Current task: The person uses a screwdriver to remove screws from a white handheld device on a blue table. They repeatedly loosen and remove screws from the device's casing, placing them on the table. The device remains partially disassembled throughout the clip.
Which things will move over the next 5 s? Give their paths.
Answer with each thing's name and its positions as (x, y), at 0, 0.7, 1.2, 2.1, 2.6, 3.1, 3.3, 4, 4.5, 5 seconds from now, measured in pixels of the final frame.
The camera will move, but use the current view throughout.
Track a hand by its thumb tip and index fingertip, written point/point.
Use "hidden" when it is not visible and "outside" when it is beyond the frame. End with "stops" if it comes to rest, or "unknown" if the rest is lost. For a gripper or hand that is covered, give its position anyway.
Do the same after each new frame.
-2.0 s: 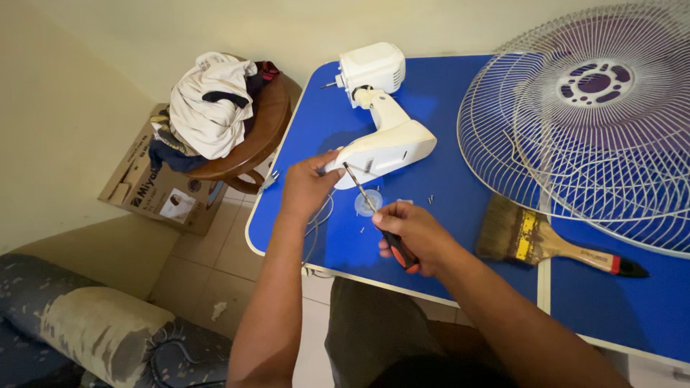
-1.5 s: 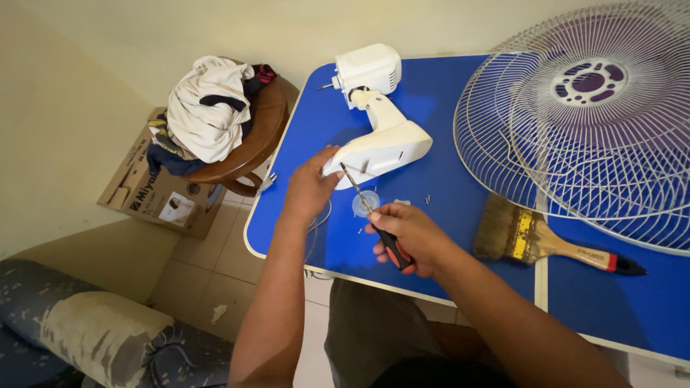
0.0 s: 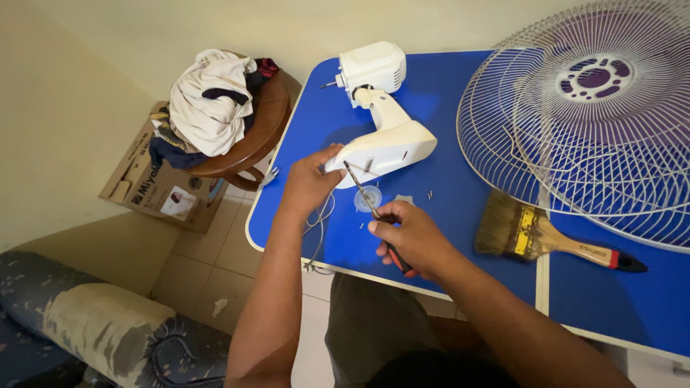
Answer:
screwdriver with red and black handle: (383, 224) (379, 226) (380, 228) (382, 223) (383, 224) (386, 222) (400, 224) (454, 186) (459, 181) (459, 181)
left hand: (344, 174)/(339, 146) (344, 176)/(341, 148) (343, 175)/(338, 149) (343, 174)/(338, 148) (343, 176)/(338, 149) (343, 176)/(338, 150) (343, 174)/(338, 148) (341, 173)/(336, 148) (346, 168)/(332, 142) (351, 158)/(345, 136)
right hand: (371, 226)/(372, 221) (366, 225)/(369, 219) (375, 216)/(369, 219) (377, 212)/(373, 214) (370, 223)/(373, 217) (378, 210)/(374, 215) (388, 222)/(388, 217) (437, 197)/(450, 196) (429, 195)/(426, 194) (426, 193)/(426, 190)

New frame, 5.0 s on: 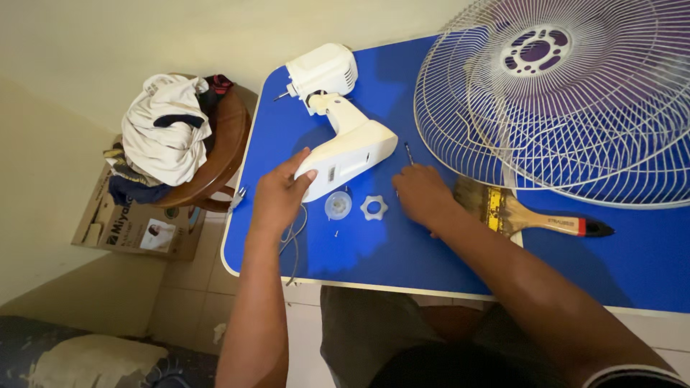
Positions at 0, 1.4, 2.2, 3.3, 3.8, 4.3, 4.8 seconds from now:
screwdriver with red and black handle: (416, 177) (416, 177) (416, 177) (416, 177) (416, 177) (417, 192) (416, 191)
right hand: (399, 193)/(399, 190) (355, 159)/(362, 157) (356, 161)/(360, 158) (355, 162)/(361, 158) (354, 157)/(359, 161) (419, 205)/(425, 195) (416, 202)/(423, 188)

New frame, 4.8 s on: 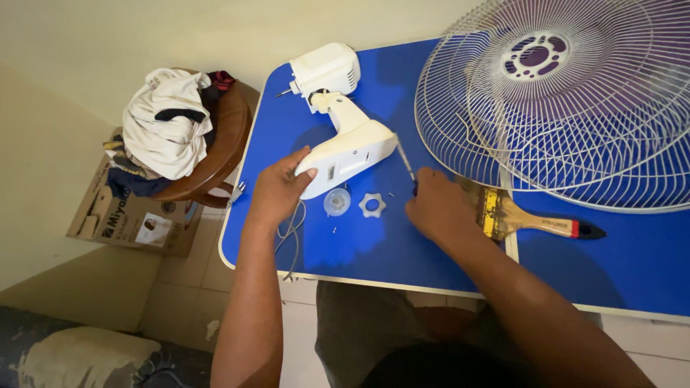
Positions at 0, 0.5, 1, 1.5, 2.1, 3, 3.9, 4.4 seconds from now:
screwdriver with red and black handle: (416, 183) (401, 196) (401, 198) (399, 202) (397, 202) stops
right hand: (414, 197)/(421, 184) (399, 213)/(405, 198) (400, 212)/(406, 200) (398, 216)/(403, 206) (389, 213)/(398, 201) (386, 207)/(394, 200) (390, 199)/(391, 210) (390, 201)/(388, 210)

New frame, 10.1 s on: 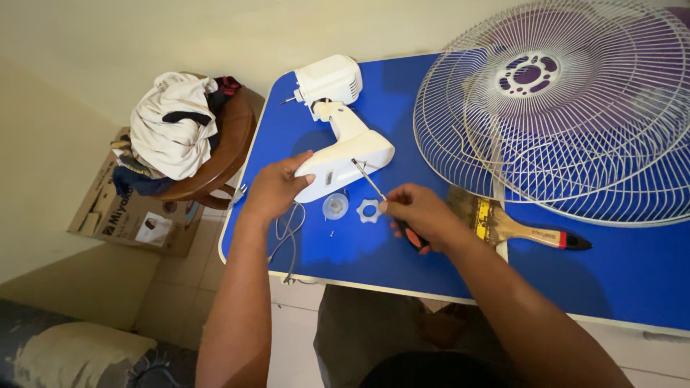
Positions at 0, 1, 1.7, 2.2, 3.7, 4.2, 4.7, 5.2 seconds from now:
screwdriver with red and black handle: (390, 206) (390, 205) (392, 206) (388, 204) (419, 194) (427, 229) stops
small metal screw: hidden hidden hidden hidden (394, 196) (396, 178) (397, 162) (395, 148)
right hand: (384, 208)/(387, 205) (382, 200)/(382, 204) (382, 215)/(382, 204) (383, 200)/(380, 203) (414, 199)/(420, 198) (395, 197)/(398, 197) (396, 163)/(400, 157) (396, 152)/(398, 148)

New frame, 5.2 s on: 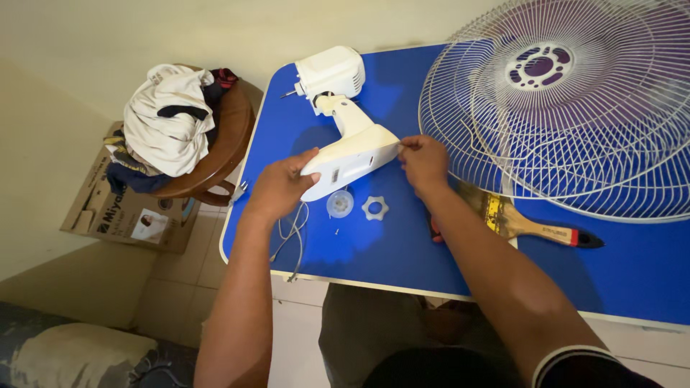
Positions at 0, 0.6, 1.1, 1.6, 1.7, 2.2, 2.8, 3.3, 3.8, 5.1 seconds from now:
screwdriver with red and black handle: (433, 216) (433, 216) (433, 216) (433, 216) (433, 216) (433, 216) (445, 189) (469, 193) (478, 189) (468, 189)
right hand: (400, 147)/(401, 143) (396, 148)/(398, 147) (393, 146)/(397, 145) (396, 143)/(398, 147) (394, 143)/(397, 150) (393, 145)/(397, 150) (412, 211)/(427, 203) (431, 201)/(440, 191) (440, 197)/(447, 186) (435, 195)/(438, 188)

